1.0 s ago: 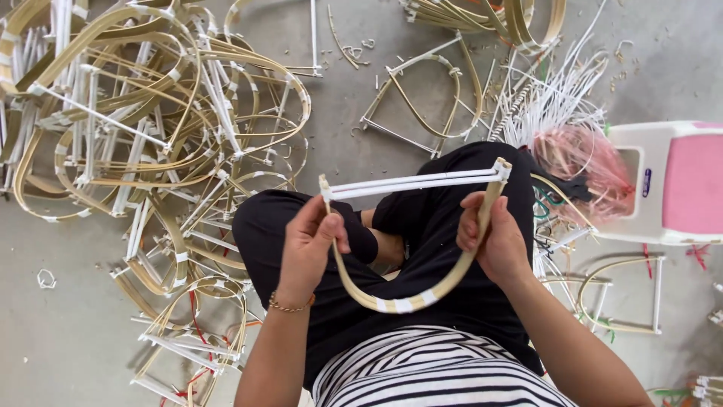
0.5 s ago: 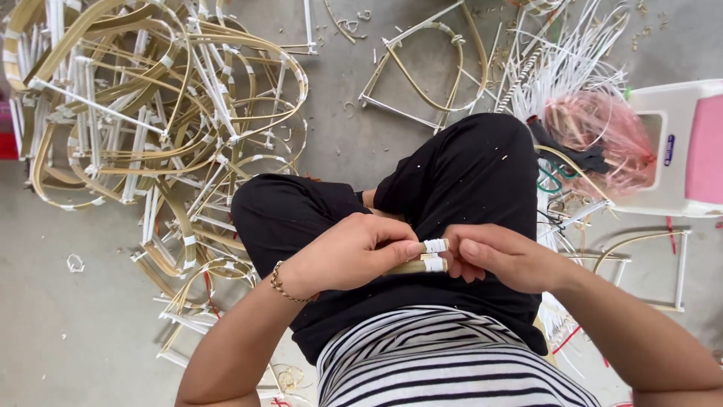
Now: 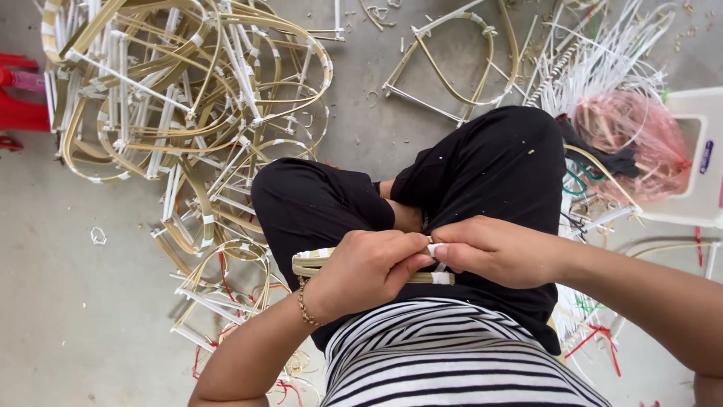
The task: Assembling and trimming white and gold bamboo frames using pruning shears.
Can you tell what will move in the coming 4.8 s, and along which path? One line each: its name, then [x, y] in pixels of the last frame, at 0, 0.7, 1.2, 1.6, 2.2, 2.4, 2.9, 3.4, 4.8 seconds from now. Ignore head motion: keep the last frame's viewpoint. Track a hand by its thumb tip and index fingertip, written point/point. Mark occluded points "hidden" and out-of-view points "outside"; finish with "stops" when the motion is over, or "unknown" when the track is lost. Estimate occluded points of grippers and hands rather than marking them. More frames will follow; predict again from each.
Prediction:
white and gold bamboo frame: [384, 266] [405, 233] [303, 230] [327, 271] [399, 306] [415, 308] [426, 310] [363, 271] [402, 157]
red-handled pruning shears: hidden [536, 239] [533, 248] [590, 237] [541, 241] [506, 252] [506, 255] [593, 177] hidden
black and red sanding cloth: [596, 157] [596, 157] [596, 157] [596, 157] [596, 157] [596, 157] [596, 157] [596, 157] [486, 109]
left hand: [428, 261]/[430, 248] [364, 192]/[369, 156] [323, 168]/[339, 166] [373, 204]/[390, 185] [438, 217]/[458, 212] [448, 221]/[466, 217] [456, 224]/[470, 221] [356, 180]/[364, 170] [361, 218]/[368, 192]
right hand: [435, 249]/[441, 265] [539, 246]/[543, 237] [539, 261]/[544, 251] [574, 266]/[592, 246] [529, 300]/[518, 253] [514, 314]/[499, 239] [509, 304]/[496, 244] [556, 222]/[561, 182] [501, 85]/[479, 86]

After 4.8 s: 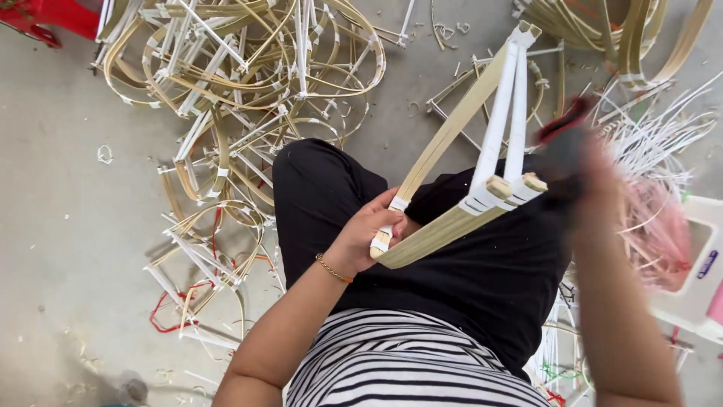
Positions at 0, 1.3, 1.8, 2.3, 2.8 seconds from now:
white and gold bamboo frame: [463, 170] [435, 134] [461, 172] [481, 179] [469, 173]
black and red sanding cloth: [561, 153] [411, 196] [422, 172] [464, 141] [491, 107]
left hand: [400, 215]/[414, 192] [366, 195]/[373, 178] [395, 220]/[421, 211] [402, 230]/[422, 203] [401, 228]/[422, 200]
right hand: [584, 136]/[558, 129] [415, 196]/[412, 196] [434, 188]/[427, 190] [443, 156]/[472, 127] [457, 144]/[472, 121]

